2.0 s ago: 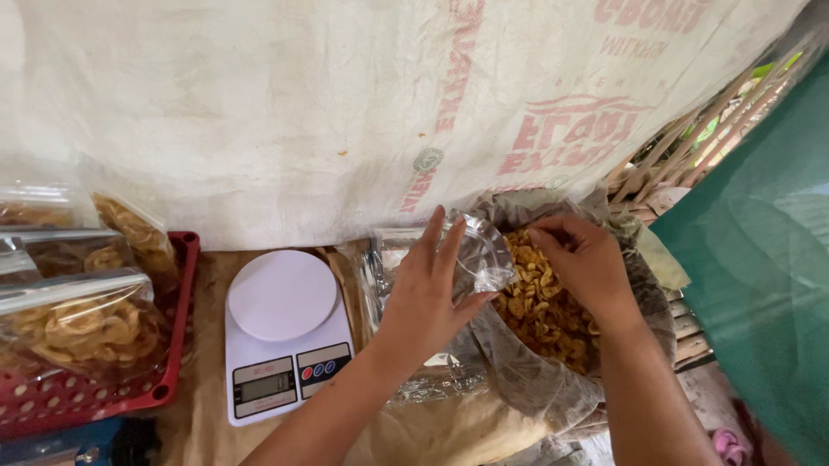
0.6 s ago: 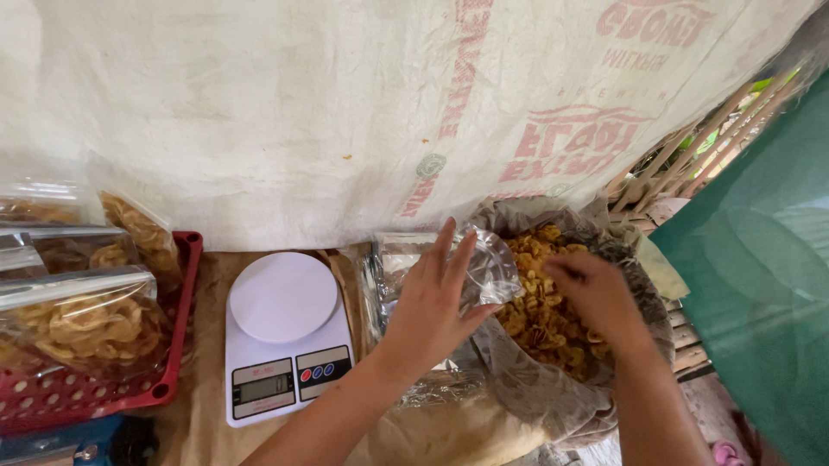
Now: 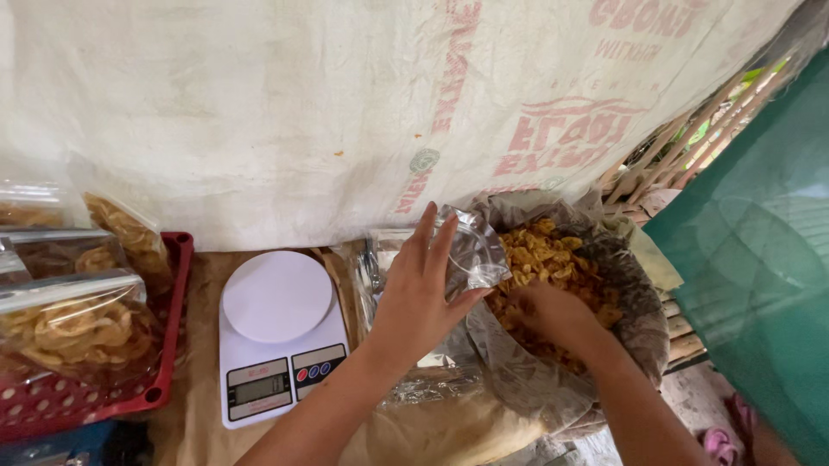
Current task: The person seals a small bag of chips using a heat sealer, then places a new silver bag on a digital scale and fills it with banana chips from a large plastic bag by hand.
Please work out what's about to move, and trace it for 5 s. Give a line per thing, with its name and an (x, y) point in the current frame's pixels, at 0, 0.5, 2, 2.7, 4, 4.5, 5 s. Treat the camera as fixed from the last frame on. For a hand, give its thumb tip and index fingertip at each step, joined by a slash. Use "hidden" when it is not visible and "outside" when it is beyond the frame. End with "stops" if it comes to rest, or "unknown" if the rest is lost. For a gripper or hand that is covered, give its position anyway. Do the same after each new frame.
open silver foil pouch: (464, 256) (464, 262) (474, 277) (477, 271) (477, 268) (475, 263) (477, 270)
left hand: (482, 295)/(449, 215) (481, 300)/(450, 220) (495, 318)/(469, 237) (493, 309)/(468, 233) (492, 305)/(467, 227) (487, 301)/(461, 222) (490, 306)/(466, 232)
right hand: (514, 315)/(510, 298) (543, 276)/(535, 266) (561, 308)/(563, 303) (546, 291)/(552, 288) (568, 315)/(580, 302) (581, 305)/(581, 302) (579, 286)/(579, 287)

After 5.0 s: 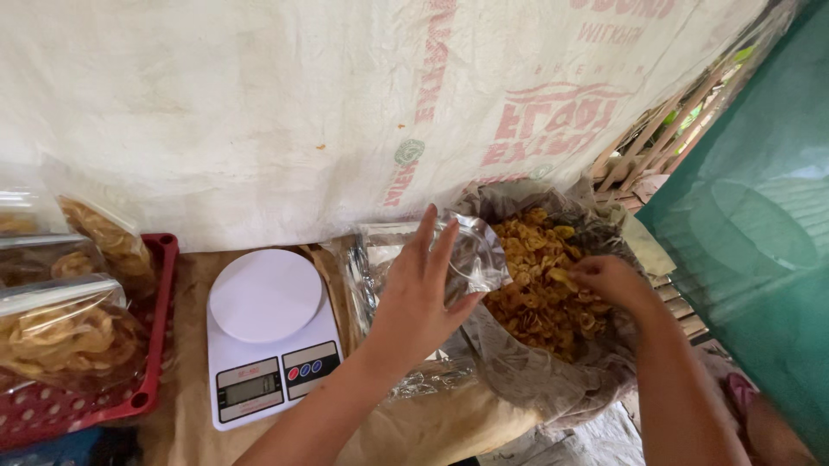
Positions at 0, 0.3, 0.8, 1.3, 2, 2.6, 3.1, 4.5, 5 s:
yellow banana chip: (560, 276) (514, 233) hidden hidden hidden hidden hidden hidden hidden
right hand: (570, 272)/(571, 274) (534, 237)/(532, 227) (528, 297)/(544, 276) (546, 276)/(542, 268) (518, 268)/(515, 261) (529, 273)/(528, 262) (525, 234)/(521, 215) (553, 274)/(554, 265) (546, 282)/(549, 263)

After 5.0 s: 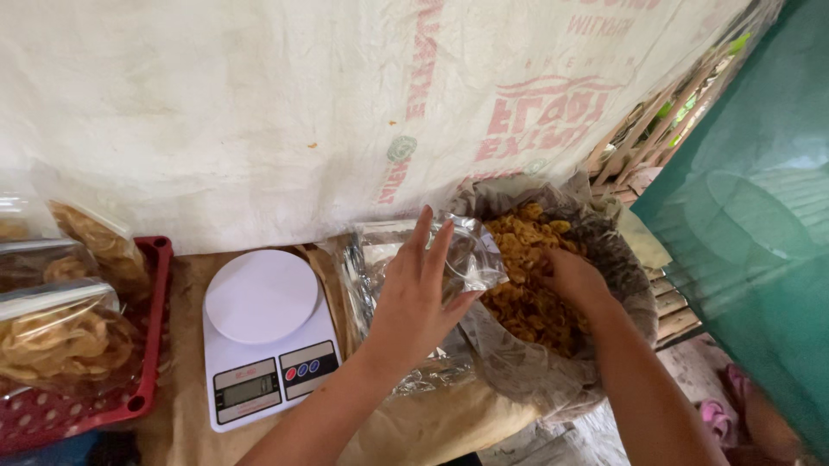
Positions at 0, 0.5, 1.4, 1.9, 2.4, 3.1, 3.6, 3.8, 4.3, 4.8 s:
right hand: (541, 279)/(544, 260) (529, 231)/(524, 210) (518, 233)/(517, 218) (546, 260)/(555, 257) (554, 246)/(546, 240) (560, 234)/(551, 226) (548, 241)/(542, 226) (546, 239)/(537, 231) (535, 233)/(535, 226) (477, 214)/(475, 202)

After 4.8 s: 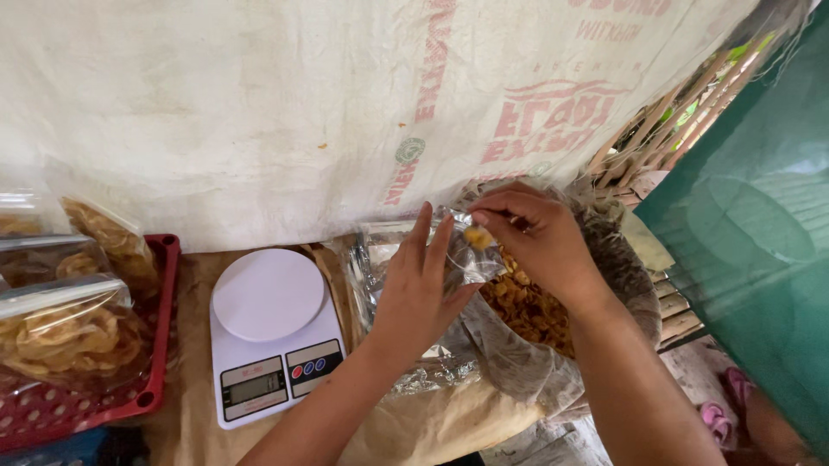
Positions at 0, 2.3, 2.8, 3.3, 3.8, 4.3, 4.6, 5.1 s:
open silver foil pouch: (460, 255) hidden hidden (530, 58) (430, 224) (419, 234) (415, 230) (439, 256)
yellow banana chip: (478, 237) (410, 323) stops
yellow banana chip: hidden hidden hidden hidden hidden hidden (521, 265) (508, 227)
right hand: (483, 213)/(481, 202) (561, 254)/(562, 246) (553, 248)/(553, 235) (541, 230)/(542, 211) (502, 194)/(500, 167) (528, 279)/(535, 274) (528, 264)/(529, 260) (520, 231)/(521, 223)

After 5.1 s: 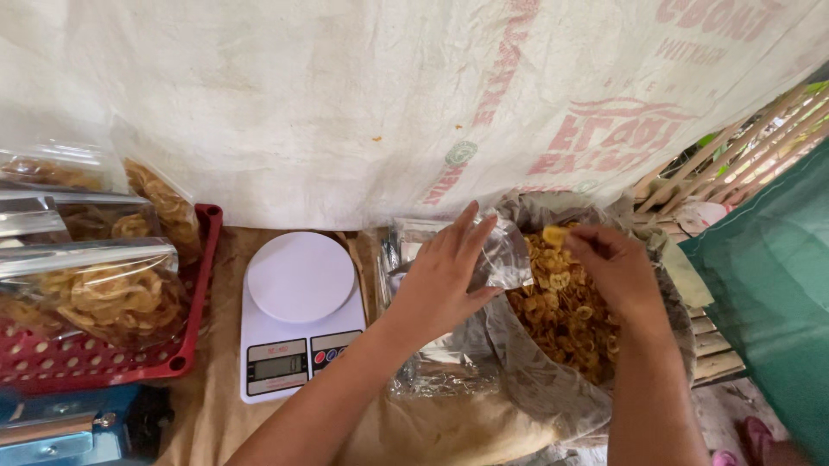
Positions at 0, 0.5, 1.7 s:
open silver foil pouch: (487, 258) (484, 246) (453, 231)
left hand: (497, 293)/(488, 214) (494, 285)/(480, 203) (474, 262)/(436, 192)
right hand: (568, 242)/(568, 233) (549, 281)/(554, 267) (565, 236)/(546, 233)

